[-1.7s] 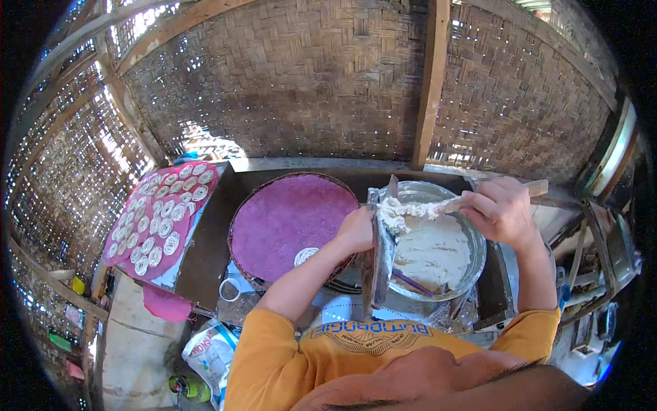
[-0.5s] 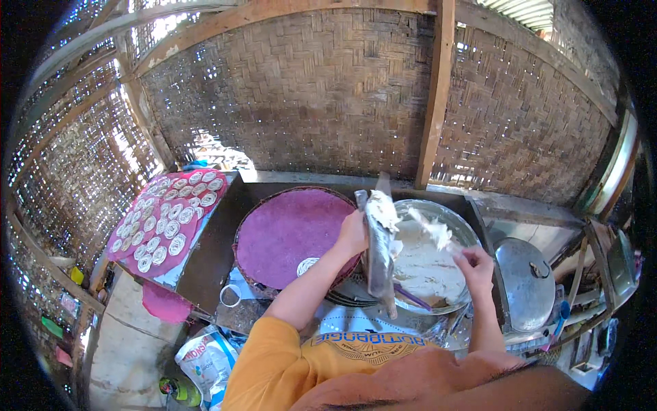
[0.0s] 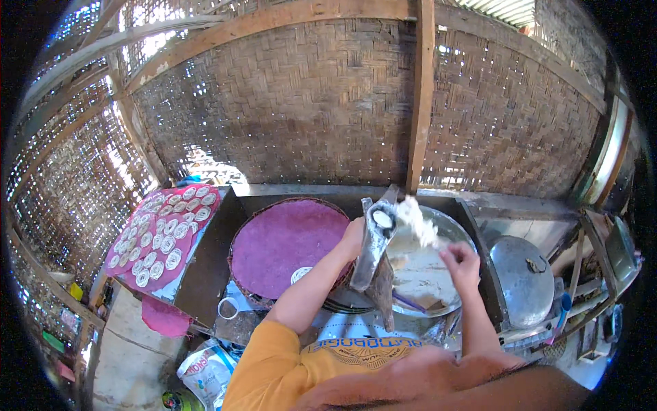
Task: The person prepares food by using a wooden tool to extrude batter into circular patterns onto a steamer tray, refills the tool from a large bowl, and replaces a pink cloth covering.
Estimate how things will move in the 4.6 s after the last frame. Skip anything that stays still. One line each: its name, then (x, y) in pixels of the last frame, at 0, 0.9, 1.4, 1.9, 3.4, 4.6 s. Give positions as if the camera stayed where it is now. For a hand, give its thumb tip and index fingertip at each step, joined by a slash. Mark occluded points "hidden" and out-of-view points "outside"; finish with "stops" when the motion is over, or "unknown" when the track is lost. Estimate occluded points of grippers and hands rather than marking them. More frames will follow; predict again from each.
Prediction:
wooden press half with metal cylinder: (374, 241) (325, 199) (306, 200) (352, 228) (413, 290) (300, 208)
wooden press half with plunger: (383, 277) (353, 269) (369, 252) (396, 226) (395, 245) (375, 247)
wooden batter spatula: (431, 236) (415, 250) (411, 268) (424, 260) (453, 244) (453, 259)
left hand: (379, 232)/(377, 229) (319, 214)/(332, 212) (323, 208)/(329, 197) (368, 224)/(367, 209) (398, 282)/(406, 272) (332, 216)/(331, 201)
right hand: (439, 254)/(447, 251) (424, 260)/(430, 253) (424, 279)/(430, 274) (436, 274)/(441, 271) (466, 252)/(474, 246) (464, 272)/(473, 263)

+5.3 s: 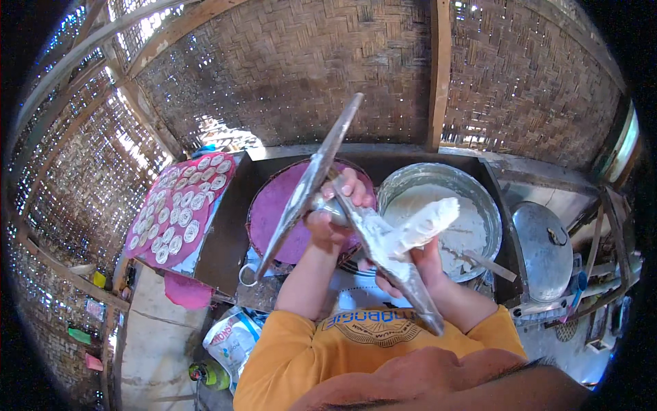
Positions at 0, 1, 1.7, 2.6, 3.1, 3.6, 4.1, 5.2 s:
wooden press half with metal cylinder: (311, 180) (307, 188) (214, 216) (182, 253) (148, 324) (135, 310) (131, 306) (136, 300)
wooden press half with plunger: (385, 247) (351, 257) (263, 284) (280, 288) (204, 337) (189, 327) (179, 314) (188, 315)
round steamer tray with purple cloth: (298, 214) (298, 214) (298, 214) (298, 214) (298, 214) (254, 229) (239, 239) (277, 223)
left hand: (322, 221)/(327, 198) (304, 209)/(311, 192) (214, 256)/(219, 222) (210, 297)/(195, 275) (167, 340)/(153, 324) (147, 321)/(135, 305) (141, 318)/(130, 305) (148, 315)/(139, 296)
right hand: (442, 220)/(374, 232) (395, 251)/(393, 242) (434, 246)/(427, 236) (387, 226)/(359, 238) (380, 231)/(383, 225) (364, 254)/(370, 242) (353, 264)/(343, 260) (369, 276)/(362, 268)

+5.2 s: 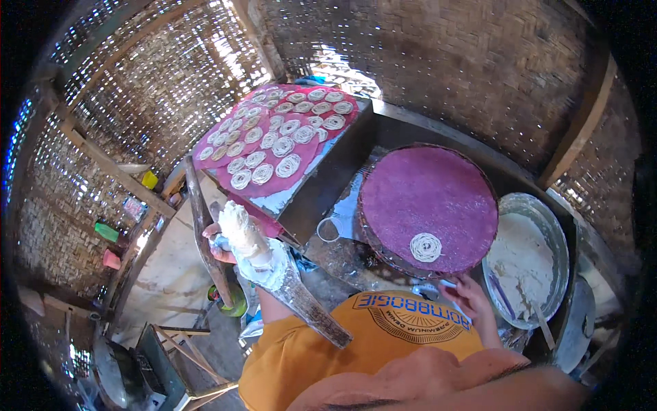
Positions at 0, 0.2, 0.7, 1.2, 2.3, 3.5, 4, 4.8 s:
wooden press half with metal cylinder: (205, 231) (204, 232) (195, 237) (195, 233) (339, 187) (404, 216) (404, 244) (408, 204)
wooden press half with plunger: (269, 267) (267, 267) (256, 283) (252, 280) (431, 243) (445, 211) (442, 216) (427, 185)
left hand: (216, 254)/(209, 227) (214, 255)/(207, 226) (205, 264)/(202, 235) (206, 262)/(210, 236) (363, 221)/(356, 161) (416, 246)/(422, 212) (342, 189)/(392, 98) (338, 126)/(364, 125)
right hand: (459, 287)/(453, 274) (469, 308)/(467, 303) (457, 262)/(454, 259) (460, 254)/(455, 245) (479, 232)/(410, 238) (424, 280)/(452, 224) (484, 281)/(429, 265) (465, 221)/(450, 232)

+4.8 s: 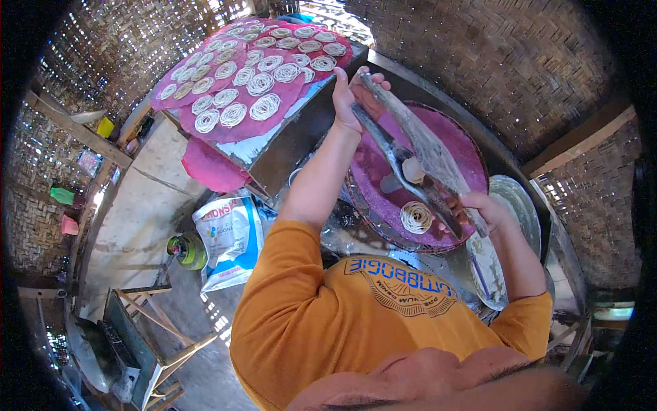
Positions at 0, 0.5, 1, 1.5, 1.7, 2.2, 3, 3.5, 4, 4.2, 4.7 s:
wooden press half with metal cylinder: (404, 170) (398, 158) (397, 154) (401, 171) (395, 170) (436, 148) (385, 141) (377, 130) (377, 128) (385, 139) (390, 132)
wooden press half with plunger: (429, 152) (434, 157) (430, 162) (438, 181) (431, 185) (464, 166) (403, 125) (403, 122) (405, 123) (414, 134) (417, 131)
left hand: (331, 70)/(365, 72) (312, 61)/(348, 62) (309, 62)/(341, 64) (402, 153)/(409, 156) (402, 173)/(405, 176) (399, 162)/(392, 163) (306, 55)/(342, 41) (282, 47)/(320, 23) (272, 45)/(316, 19) (295, 55)/(338, 34) (384, 135)/(391, 143)
right hand: (464, 199)/(441, 205) (473, 223)/(450, 201) (459, 230)/(446, 199) (465, 244)/(450, 222) (461, 247)/(448, 221) (476, 233)/(463, 205) (431, 158)/(423, 177) (440, 168)/(434, 172) (437, 171)/(439, 175) (448, 182)/(445, 185) (444, 178)/(440, 179)

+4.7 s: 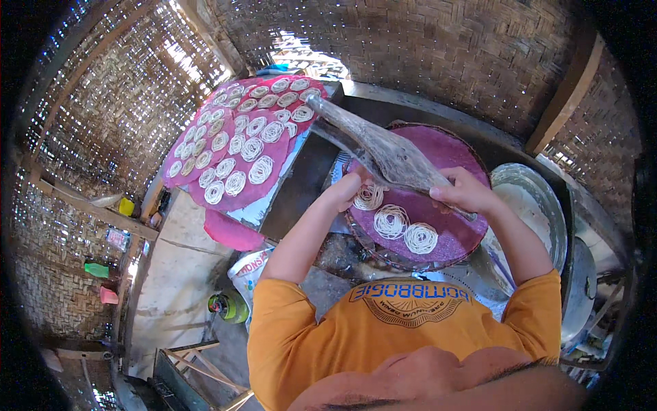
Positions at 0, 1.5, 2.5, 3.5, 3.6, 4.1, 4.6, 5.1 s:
wooden press half with metal cylinder: (370, 166) (469, 201) (463, 204) (465, 197) (455, 199) (434, 186) (434, 181) (433, 175)
wooden press half with plunger: (395, 157) (489, 195) (486, 213) (484, 190) (472, 188) (447, 175) (449, 166) (453, 166)
left hand: (373, 167)/(383, 170) (393, 102)/(425, 88) (449, 146)/(471, 155) (395, 101)/(440, 102) (370, 90)/(420, 77) (354, 106)/(390, 93) (342, 96)/(380, 83) (332, 88)/(377, 77)
right hand: (431, 196)/(432, 195) (512, 226)/(511, 243) (515, 254)/(510, 259) (511, 221)/(492, 236) (501, 213)/(484, 237) (476, 189)/(472, 215) (482, 191)/(488, 212) (487, 201)/(493, 206)

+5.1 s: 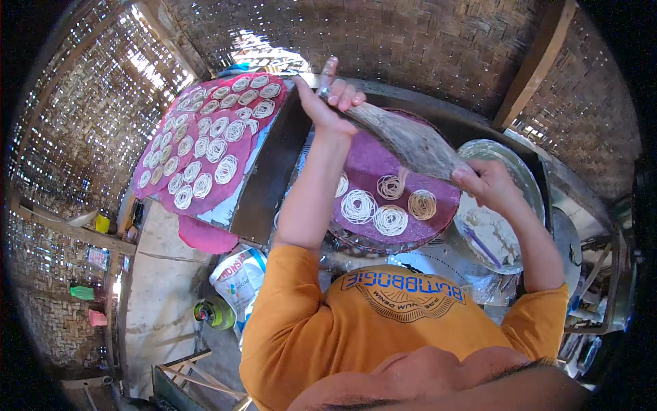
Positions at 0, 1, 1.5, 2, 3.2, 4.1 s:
wooden press half with metal cylinder: (395, 154) (397, 173) (416, 164) (429, 132) (438, 216) (387, 230)
wooden press half with plunger: (416, 144) (421, 170) (436, 161) (451, 142) (559, 228) (451, 242)
wooden batter spatula: (545, 268) (545, 268) (545, 268) (545, 268) hidden (528, 237)
left hand: (288, 79)/(332, 64) (397, 152)/(406, 158) (393, 167)/(398, 177) (411, 163)/(411, 124) (448, 251)/(465, 220) (411, 254)/(408, 215)
right hand: (455, 175)/(462, 181) (457, 198)/(460, 214) (465, 193)/(462, 206) (474, 180)/(464, 194) (593, 258)/(600, 257) (534, 242)/(535, 243)

